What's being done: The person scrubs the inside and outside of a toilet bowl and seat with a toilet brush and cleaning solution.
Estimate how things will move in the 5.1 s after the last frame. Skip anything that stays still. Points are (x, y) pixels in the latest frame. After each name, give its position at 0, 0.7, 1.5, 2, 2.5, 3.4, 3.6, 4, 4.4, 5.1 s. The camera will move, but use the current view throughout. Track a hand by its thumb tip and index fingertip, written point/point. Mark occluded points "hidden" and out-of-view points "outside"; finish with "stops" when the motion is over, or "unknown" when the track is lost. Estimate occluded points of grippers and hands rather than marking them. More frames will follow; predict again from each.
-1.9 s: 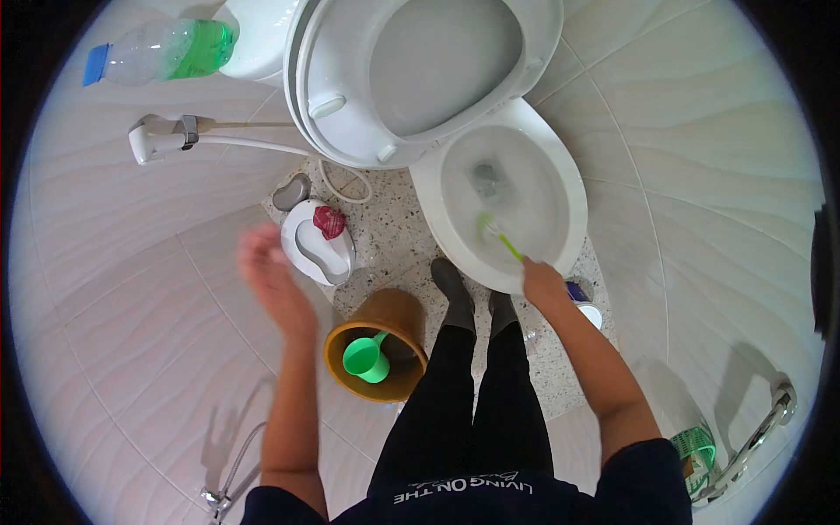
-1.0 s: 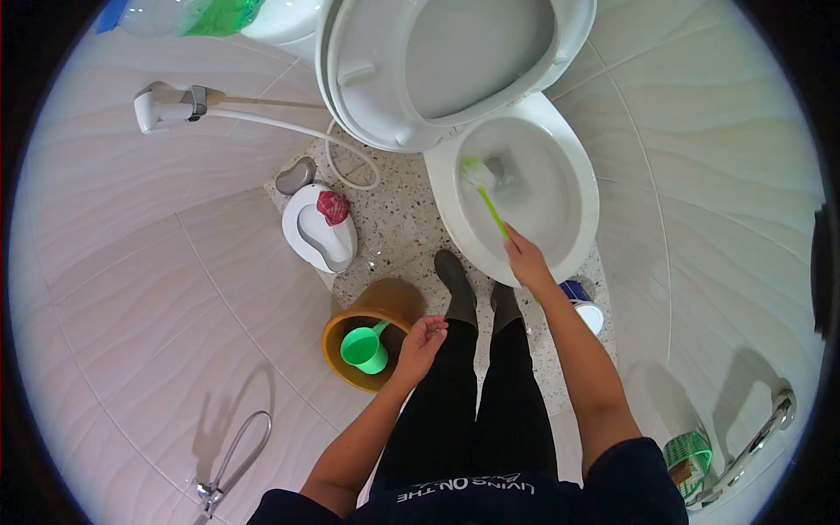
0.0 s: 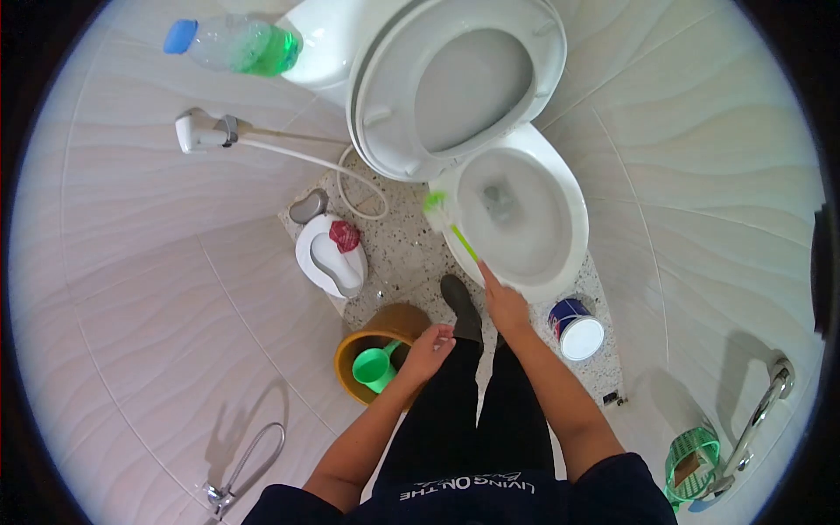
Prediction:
green toilet brush: (466, 244) (491, 280) (481, 268) (476, 281) (507, 300) (565, 327) (575, 309) (577, 317) (591, 301) (582, 227)
left hand: (451, 342)/(450, 330) (451, 354)/(449, 342) (450, 332)/(447, 319) (460, 345)/(458, 333) (494, 364)/(490, 353) (515, 364)/(511, 353) (516, 364)/(513, 350) (512, 362)/(509, 348) (509, 359)/(507, 344) (490, 326)/(487, 312)
right hand: (489, 291)/(486, 264) (501, 320)/(503, 296) (502, 314)/(500, 290) (510, 328)/(500, 302) (533, 344)/(527, 322) (568, 364)/(577, 344) (574, 346)/(582, 327) (574, 350)/(583, 331) (584, 334)/(597, 317) (579, 274)/(588, 251)

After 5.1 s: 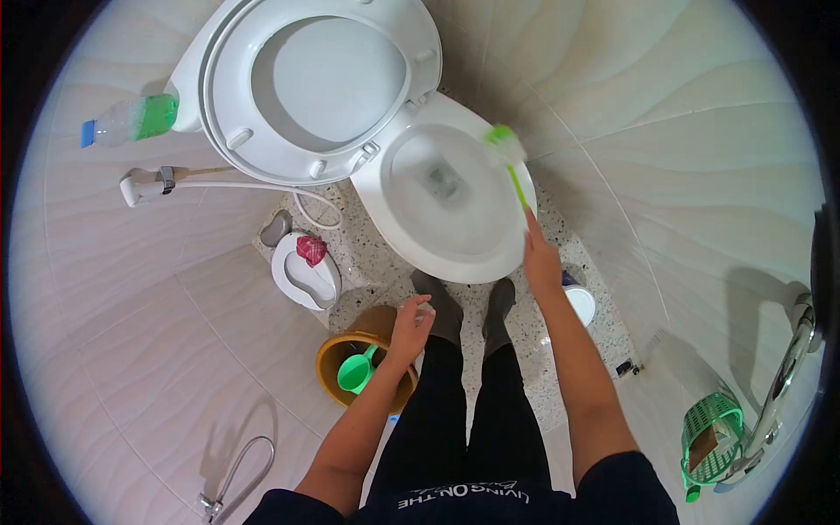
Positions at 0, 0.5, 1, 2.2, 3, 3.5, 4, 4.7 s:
green toilet brush: (517, 185) (485, 154) (472, 149) (476, 153) (526, 211) (538, 247) (490, 160) (535, 251)
left hand: (433, 313)/(428, 299) (421, 312)/(417, 296) (412, 307)/(409, 292) (429, 317)/(424, 303) (443, 334)/(439, 322) (453, 350)/(449, 336) (456, 348)/(451, 336) (468, 346)/(463, 332)
right hand: (526, 238)/(530, 211) (498, 205)/(501, 177) (487, 194)/(489, 167) (513, 183)/(498, 162) (554, 198)/(545, 193) (573, 266)/(562, 244) (518, 198)/(513, 174) (552, 292)/(552, 270)

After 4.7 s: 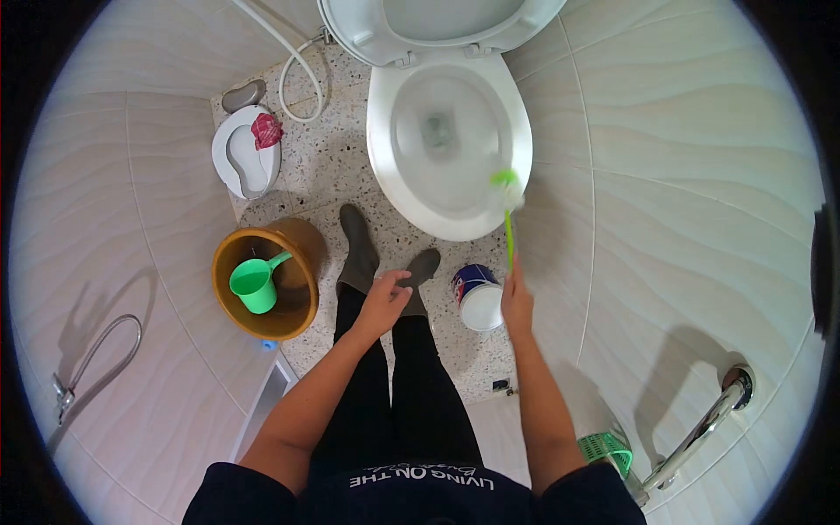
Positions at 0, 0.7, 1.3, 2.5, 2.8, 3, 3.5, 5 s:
green toilet brush: (509, 232) (516, 196) (427, 209) (429, 106) (416, 109) (410, 109) (410, 178) (468, 79)
left hand: (408, 291)/(408, 275) (410, 290)/(409, 274) (388, 263)/(387, 250) (362, 235)/(363, 222) (361, 236)/(362, 223) (361, 234)/(361, 222) (362, 238)/(363, 226) (331, 237)/(332, 224)
right hand: (508, 276)/(515, 256) (534, 235)/(532, 216) (435, 238)/(437, 221) (417, 112)/(424, 110) (408, 119)/(417, 114) (400, 122)/(411, 117) (411, 209)/(420, 189) (514, 94)/(498, 81)

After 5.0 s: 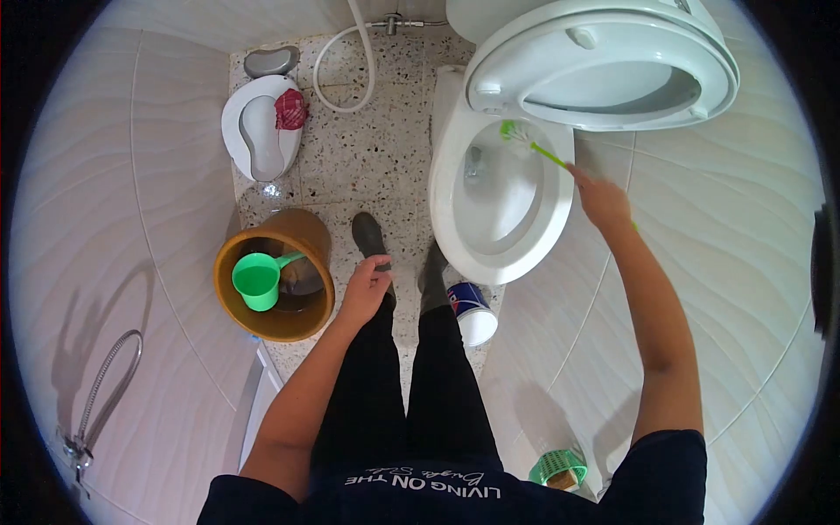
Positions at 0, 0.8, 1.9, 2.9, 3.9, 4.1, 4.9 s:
green toilet brush: (551, 156) (517, 232) (487, 204) (482, 193) (483, 212) (490, 259) (526, 183)
left hand: (389, 276)/(388, 260) (438, 295)/(433, 282) (443, 296)/(438, 285) (454, 289)/(448, 277) (451, 292)/(447, 280) (451, 293)/(446, 279) (471, 285)/(468, 272)
right hand: (587, 190)/(576, 170) (539, 257)/(532, 236) (493, 230)/(493, 218) (491, 234)/(490, 213) (493, 248)/(489, 229) (498, 274)/(496, 263) (527, 207)/(525, 199)

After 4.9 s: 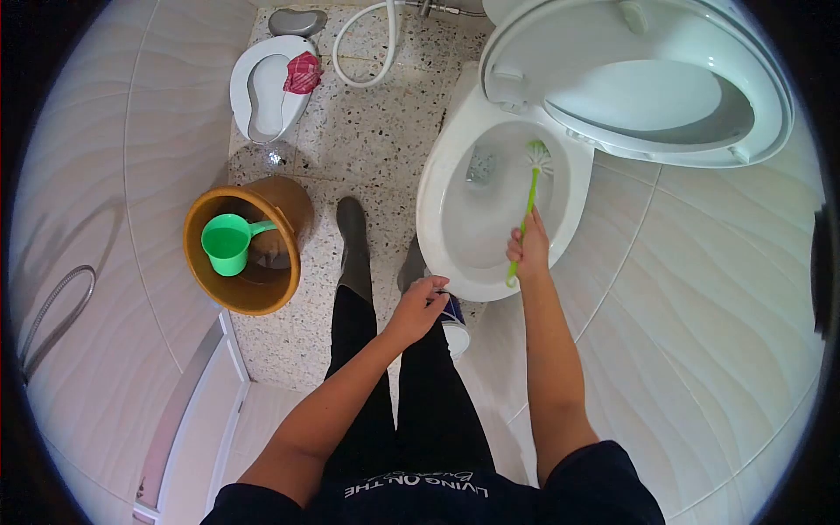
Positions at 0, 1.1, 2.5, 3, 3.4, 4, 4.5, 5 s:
green toilet brush: (532, 197) (497, 181) (487, 272) (467, 256) (472, 242) (503, 271) (478, 255) (460, 238)
left hand: (446, 297)/(445, 281) (432, 298)/(431, 285) (419, 286)/(421, 272) (420, 286)/(422, 274) (438, 311)/(440, 303) (419, 293)/(423, 291) (408, 287)/(413, 282) (425, 279)/(429, 274)
right hand: (527, 223)/(527, 214) (490, 205)/(495, 190) (495, 298)/(492, 277) (466, 288)/(472, 265) (463, 277)/(474, 253) (510, 297)/(510, 280) (492, 277)/(487, 260) (465, 264)/(470, 245)

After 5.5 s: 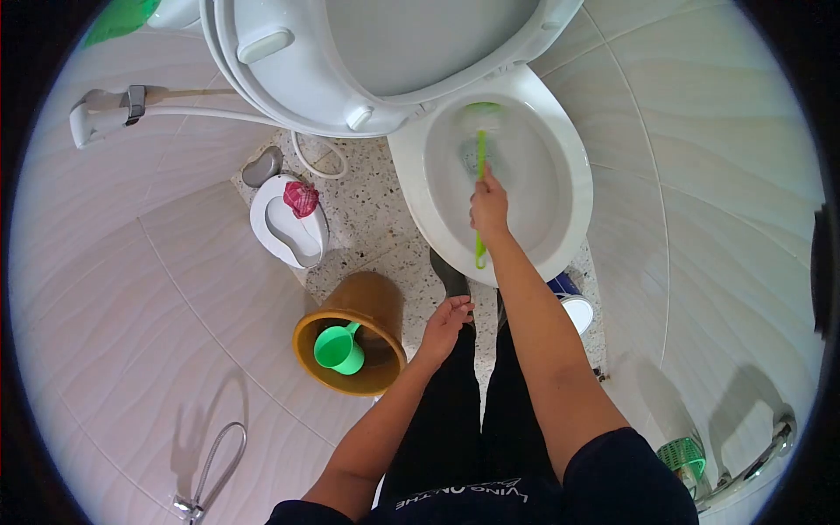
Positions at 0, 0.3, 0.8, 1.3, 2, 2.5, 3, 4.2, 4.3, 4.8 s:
green toilet brush: (480, 157) (511, 259) (488, 239) (492, 226) (552, 213) (545, 165) (545, 226) (523, 125) (505, 118) (501, 139)
left hand: (464, 306)/(468, 301) (464, 311)/(469, 302) (469, 324)/(474, 313) (467, 325)/(472, 314) (474, 316)/(478, 306) (473, 321)/(477, 311) (468, 319)/(472, 308) (466, 314)/(470, 303) (468, 315)/(472, 304) (474, 316)/(477, 306)
right hand: (478, 188)/(479, 172) (533, 282)/(524, 262) (508, 260)/(499, 241) (513, 247)/(505, 227) (583, 221)/(565, 206) (560, 160)/(550, 154) (565, 211)/(555, 214) (547, 122)/(533, 122) (541, 121)/(523, 117) (537, 148)/(518, 138)

